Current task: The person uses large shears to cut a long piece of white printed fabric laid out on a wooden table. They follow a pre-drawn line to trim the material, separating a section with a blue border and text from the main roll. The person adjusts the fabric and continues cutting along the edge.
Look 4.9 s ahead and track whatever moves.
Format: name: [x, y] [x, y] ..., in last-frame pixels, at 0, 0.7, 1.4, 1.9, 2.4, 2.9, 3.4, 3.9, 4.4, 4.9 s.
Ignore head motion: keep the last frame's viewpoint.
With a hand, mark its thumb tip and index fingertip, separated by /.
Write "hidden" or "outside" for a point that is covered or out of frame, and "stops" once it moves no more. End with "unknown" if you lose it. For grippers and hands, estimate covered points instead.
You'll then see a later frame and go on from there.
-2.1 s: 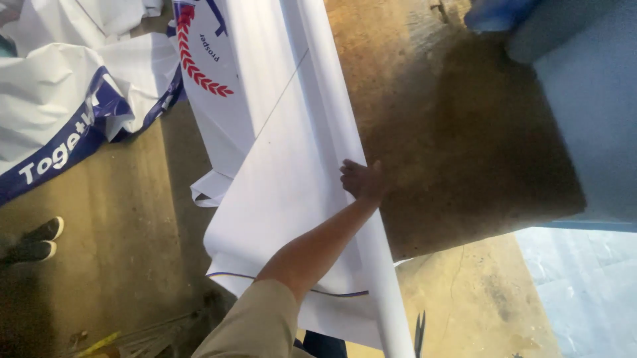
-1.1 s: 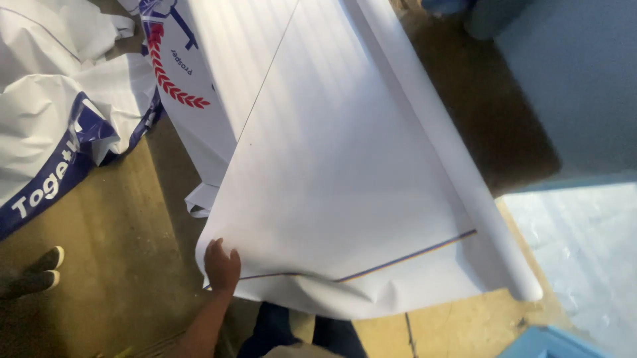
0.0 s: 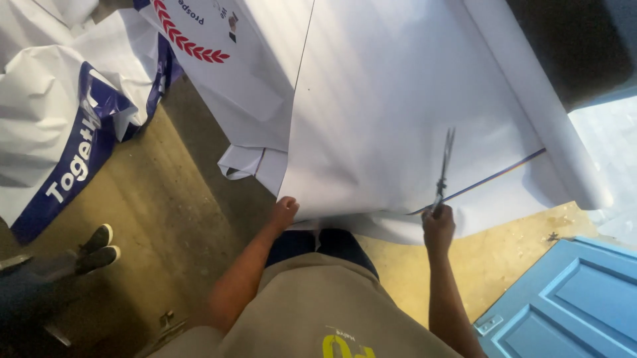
large metal shears: [443, 177] [371, 138] [344, 123] outside outside outside outside [351, 2] [306, 104] [293, 91]
white banner roll with blue border and printed crest: [358, 99] [321, 76] [306, 33] outside outside [326, 9] [326, 9] [326, 9] [323, 83] [318, 77]
left hand: [300, 201]/[295, 198] [204, 170]/[206, 172] [204, 72]/[204, 69] outside outside outside outside [282, 84]/[270, 72] [293, 97]/[292, 105] [287, 86]/[284, 95]
right hand: [429, 211]/[437, 210] [367, 179]/[375, 180] [335, 160]/[342, 161] [363, 22]/[370, 16] outside outside [357, 31]/[365, 13] [339, 47]/[347, 49] [292, 139]/[300, 152] [288, 122]/[290, 142]

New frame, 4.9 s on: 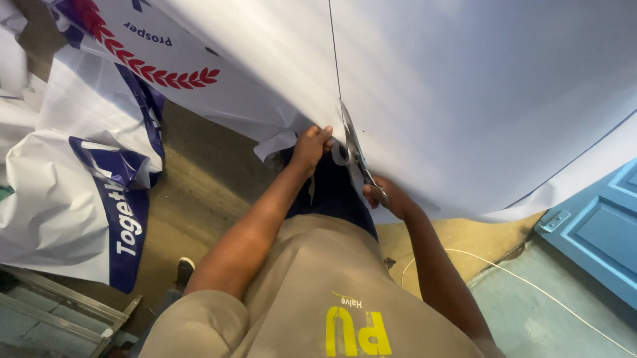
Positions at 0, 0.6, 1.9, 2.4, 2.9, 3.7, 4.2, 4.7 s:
large metal shears: [356, 154] [345, 117] [340, 99] [337, 70] [333, 38] outside outside outside
white banner roll with blue border and printed crest: [343, 75] [335, 77] [330, 76] [327, 77] [324, 77] [320, 50] [319, 24] [318, 23]
right hand: [360, 187]/[364, 198] [332, 152]/[341, 163] [328, 132]/[343, 147] [324, 108]/[339, 124] [320, 76]/[335, 96] [306, 15]/[323, 39] outside/[319, 7] outside

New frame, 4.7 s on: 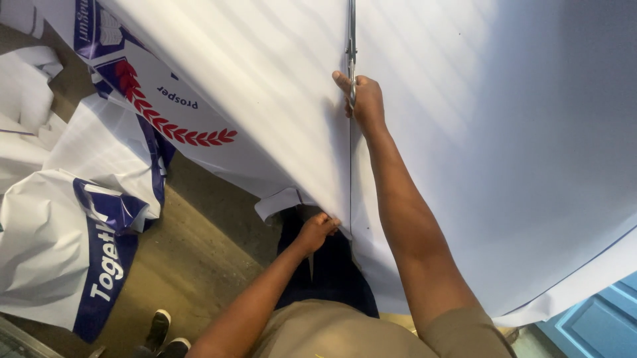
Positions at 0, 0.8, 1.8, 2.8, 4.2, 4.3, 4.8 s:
large metal shears: [351, 45] [352, 35] outside outside outside outside outside
white banner roll with blue border and printed crest: [333, 104] [327, 73] stops
left hand: [338, 221]/[337, 225] [287, 53]/[256, 39] [289, 53]/[256, 39] [291, 52]/[257, 39] [289, 43]/[254, 24] stops
right hand: [334, 73]/[345, 94] [335, 70]/[345, 91] [334, 12]/[345, 35] outside outside outside outside

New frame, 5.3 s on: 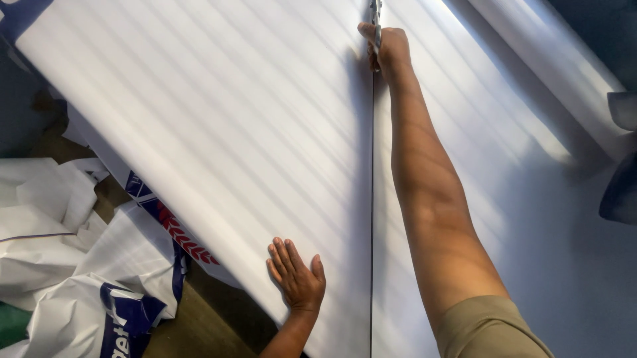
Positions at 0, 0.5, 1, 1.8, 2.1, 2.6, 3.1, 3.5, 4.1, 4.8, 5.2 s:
large metal shears: [376, 12] outside [383, 45] [397, 308] [414, 357] outside [176, 346] [103, 247] [13, 135] outside outside
left hand: [317, 256]/[286, 241] [317, 256]/[286, 241] [319, 250]/[288, 237] [276, 324]/[279, 316] outside outside outside [1, 351]/[16, 345] outside outside outside
right hand: [360, 26]/[371, 47] [359, 23]/[371, 42] [368, 69]/[386, 83] [389, 343]/[404, 356] outside outside outside [114, 274]/[125, 263] [4, 163]/[9, 167] outside outside

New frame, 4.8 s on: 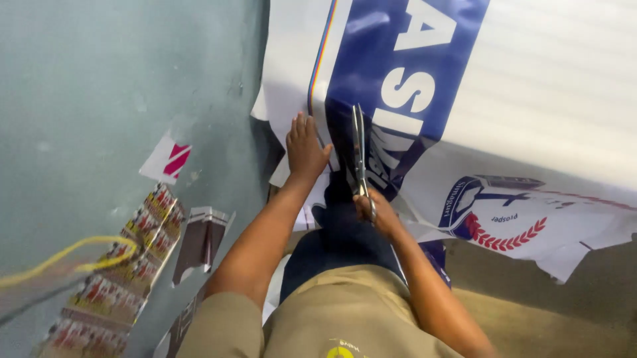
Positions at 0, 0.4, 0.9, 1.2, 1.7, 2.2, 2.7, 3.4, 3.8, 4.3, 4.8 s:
large metal shears: [361, 167] [363, 150] [331, 149] [315, 141] [321, 121] [321, 115] [323, 103] [330, 79] [336, 63] [343, 33] [350, 6]
white banner roll with blue border and printed crest: [518, 89] [518, 89] [497, 101] [482, 104] [477, 112] [480, 114] [482, 111] [483, 108] [486, 105] [488, 95] [490, 88]
left hand: [330, 147]/[309, 118] [324, 109]/[312, 72] [315, 112]/[314, 100] [312, 107]/[314, 103] [312, 107]/[313, 101] [309, 105]/[311, 98] [306, 103]/[308, 99] [304, 105]/[306, 99] [302, 105]/[305, 97] [297, 107]/[305, 97] [296, 109]/[303, 100]
right hand: [352, 196]/[355, 204] [361, 182]/[362, 189] [331, 178]/[332, 183] [303, 148]/[304, 152] [307, 144]/[306, 151] [304, 137]/[304, 148] [307, 128]/[308, 138] [313, 106]/[313, 116] [319, 92]/[321, 101] [325, 64]/[327, 74] [331, 41]/[332, 48]

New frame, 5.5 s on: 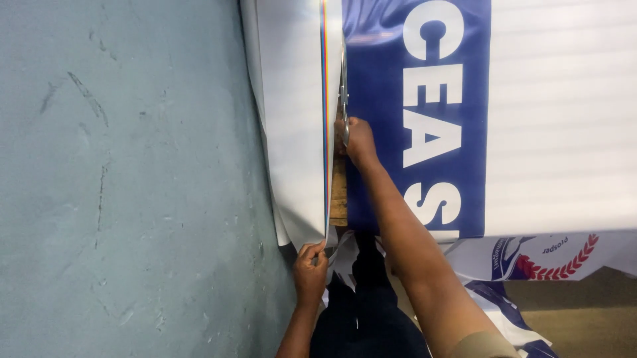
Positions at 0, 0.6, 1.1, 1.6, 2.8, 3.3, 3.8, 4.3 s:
large metal shears: [344, 92] [343, 58] [340, 26] [340, 1] outside [465, 250] [586, 270] outside
white banner roll with blue border and printed crest: [518, 129] [509, 121] [508, 117] [504, 118] [507, 117] [549, 136] [552, 141] [578, 148]
left hand: [321, 253]/[326, 241] [319, 253]/[325, 242] [320, 254]/[325, 243] [321, 255]/[326, 245] [325, 253]/[324, 245] [331, 255]/[314, 244] [332, 248]/[304, 237] [328, 263]/[321, 257]
right hand: [337, 125]/[342, 133] [336, 93]/[344, 104] [332, 64]/[341, 77] [334, 37]/[341, 46] [337, 25]/[344, 37] [452, 286]/[450, 289] [554, 264]/[540, 260] outside/[629, 218]

